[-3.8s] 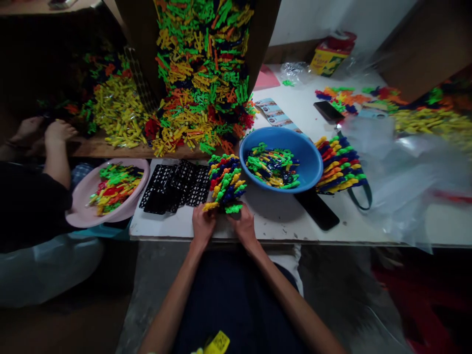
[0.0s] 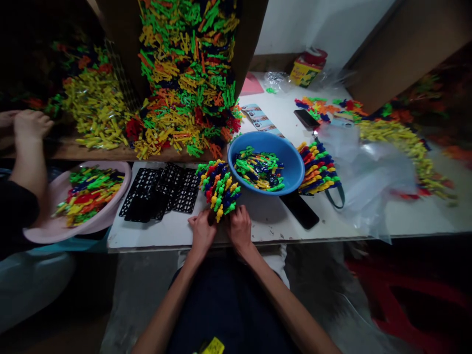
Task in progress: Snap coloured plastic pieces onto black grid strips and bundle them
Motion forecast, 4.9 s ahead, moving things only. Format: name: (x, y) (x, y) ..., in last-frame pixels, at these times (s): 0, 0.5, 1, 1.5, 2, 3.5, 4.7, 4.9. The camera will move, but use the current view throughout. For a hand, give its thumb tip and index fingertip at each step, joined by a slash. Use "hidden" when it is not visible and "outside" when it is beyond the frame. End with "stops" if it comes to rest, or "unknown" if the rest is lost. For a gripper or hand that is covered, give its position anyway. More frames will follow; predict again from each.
black grid strip filled with coloured pieces: (219, 188) (219, 187) (222, 187) (234, 202) (234, 202) (217, 183) (212, 180) (212, 180)
bunch of green plastic pieces: hidden hidden hidden hidden (201, 211) (213, 213) (202, 208) (201, 208)
bunch of yellow plastic pieces: hidden hidden hidden hidden (298, 193) hidden (237, 234) (237, 234)
left hand: (212, 220)/(215, 215) (212, 219)/(214, 211) (205, 219)/(209, 215) (260, 170)/(263, 174) (216, 230)/(214, 222) (211, 219)/(211, 215) (204, 213)/(203, 215) (204, 211)/(202, 214)
right hand: (227, 214)/(225, 212) (227, 212)/(225, 209) (235, 212)/(229, 209) (264, 182)/(263, 181) (310, 186)/(305, 182) (224, 217)/(221, 212) (212, 204)/(207, 198) (212, 202)/(208, 199)

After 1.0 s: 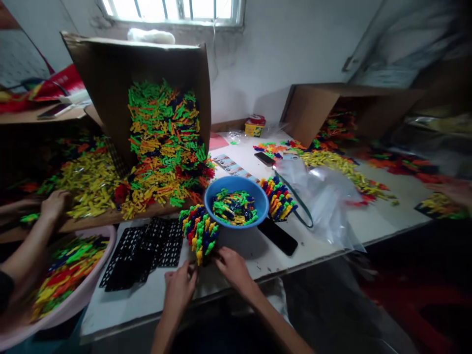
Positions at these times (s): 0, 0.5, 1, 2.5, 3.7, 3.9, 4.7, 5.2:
black grid strip filled with coloured pieces: (199, 231) (202, 242) (202, 242) (197, 228) (191, 226) (192, 226) (193, 225) (193, 220)
bunch of green plastic pieces: hidden hidden (181, 259) (199, 261) (186, 257) (186, 257) (188, 254) hidden
bunch of yellow plastic pieces: hidden hidden (259, 223) hidden (222, 277) stops
left hand: (191, 269)/(196, 264) (232, 209)/(235, 212) (196, 274)/(195, 268) (197, 268)/(197, 263) (190, 263)/(189, 266) (190, 260)/(189, 264) (188, 262)/(189, 260) (189, 263)/(191, 256)
right hand: (219, 254)/(214, 252) (240, 219)/(238, 218) (265, 216)/(264, 213) (209, 262)/(206, 258) (193, 250)/(188, 245) (194, 247)/(189, 245) (198, 251)/(195, 251) (182, 255)/(182, 252)

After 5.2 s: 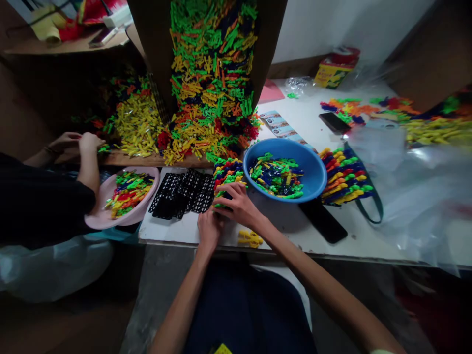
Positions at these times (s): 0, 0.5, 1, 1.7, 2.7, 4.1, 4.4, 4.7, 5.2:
black grid strip filled with coloured pieces: (229, 178) (229, 178) (231, 182) (231, 182) (231, 182) (231, 182) (230, 182) (223, 193) (221, 196)
bunch of yellow plastic pieces: (250, 238) (250, 238) (250, 238) (233, 217) (237, 223) (225, 217) (227, 220) (218, 225) (221, 223)
single yellow plastic piece: (265, 223) (265, 223) (265, 223) (259, 229) (251, 239) hidden hidden hidden hidden
left hand: (217, 215)/(219, 210) (220, 215)/(221, 207) (227, 226)/(225, 219) (241, 223)/(235, 216) (245, 230)/(240, 223) (237, 231)/(234, 224) (226, 223)/(229, 214) (217, 228)/(218, 223) (217, 228)/(218, 228)
right hand: (214, 208)/(214, 205) (220, 204)/(218, 204) (261, 212)/(255, 204) (264, 239)/(259, 230) (259, 250)/(249, 241) (241, 234)/(234, 228) (237, 221)/(233, 211) (229, 236)/(223, 227) (231, 228)/(226, 224)

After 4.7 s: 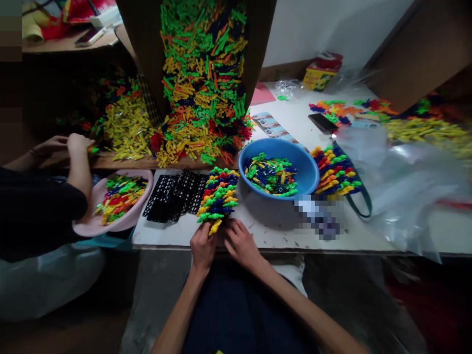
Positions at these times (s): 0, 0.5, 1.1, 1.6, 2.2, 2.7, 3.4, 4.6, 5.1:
bunch of green plastic pieces: hidden hidden hidden hidden hidden hidden hidden (239, 226) (227, 232)
left hand: (215, 229)/(215, 224) (214, 230)/(216, 229) (213, 232)/(215, 228) (207, 236)/(210, 227) (209, 229)/(210, 226) (211, 229)/(213, 227) (205, 242)/(207, 239) (237, 240)/(237, 243) (227, 240)/(225, 234)
right hand: (227, 237)/(220, 228) (229, 229)/(224, 225) (232, 222)/(223, 217) (228, 225)/(221, 219) (211, 222)/(210, 221) (209, 219)/(210, 218) unknown

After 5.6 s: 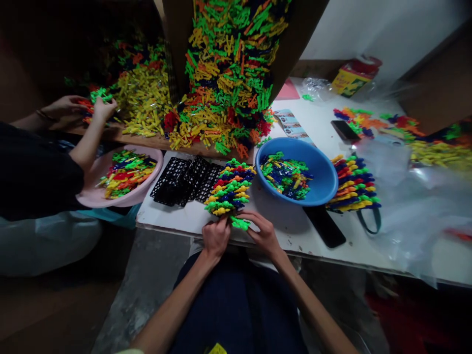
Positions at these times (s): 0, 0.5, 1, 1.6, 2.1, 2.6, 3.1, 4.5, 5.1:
black grid strip filled with coloured pieces: (230, 189) (230, 188) (230, 187) (231, 176) (231, 180) stops
left hand: (224, 222)/(226, 216) (224, 220)/(224, 216) (225, 221)/(223, 215) (217, 220)/(219, 216) (220, 219)/(222, 214) (219, 220)/(223, 215) (218, 221)/(222, 217) (231, 211)/(227, 207) (227, 210)/(229, 209)
right hand: (244, 224)/(236, 218) (239, 221)/(237, 213) (236, 211)/(235, 207) (236, 205)/(234, 196) (248, 199)/(249, 194) (241, 204)/(240, 199) (238, 212)/(234, 207) (239, 206)/(231, 199) (236, 205)/(229, 198)

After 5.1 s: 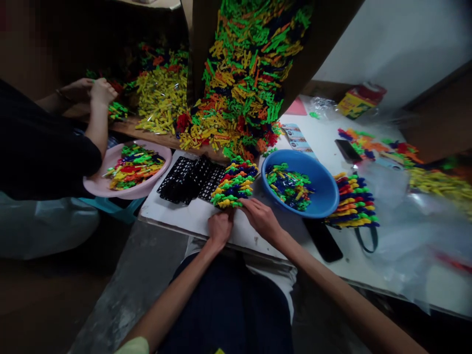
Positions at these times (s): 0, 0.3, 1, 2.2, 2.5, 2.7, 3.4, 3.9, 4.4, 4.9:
bunch of orange plastic pieces: hidden hidden hidden (230, 215) (234, 214) (235, 211) (239, 214) (261, 207) (272, 213) (265, 224)
single yellow plastic piece: hidden hidden hidden hidden hidden hidden hidden (241, 213) (250, 216) (247, 225)
left hand: (229, 213)/(230, 213) (231, 212)/(229, 215) (225, 226)/(226, 222) (226, 217)/(226, 216) (229, 216)/(227, 215) (231, 215)/(228, 217) (231, 217)/(227, 220) (240, 220)/(238, 220) (244, 223)/(247, 216) (241, 228)/(245, 223)
right hand: (240, 208)/(234, 201) (241, 204)/(238, 197) (306, 194)/(309, 196) (242, 220)/(235, 213) (242, 218)/(236, 208) (243, 211)/(239, 204) (244, 217)/(246, 209) (262, 209)/(269, 202) (275, 215)/(277, 214) (267, 224)/(268, 222)

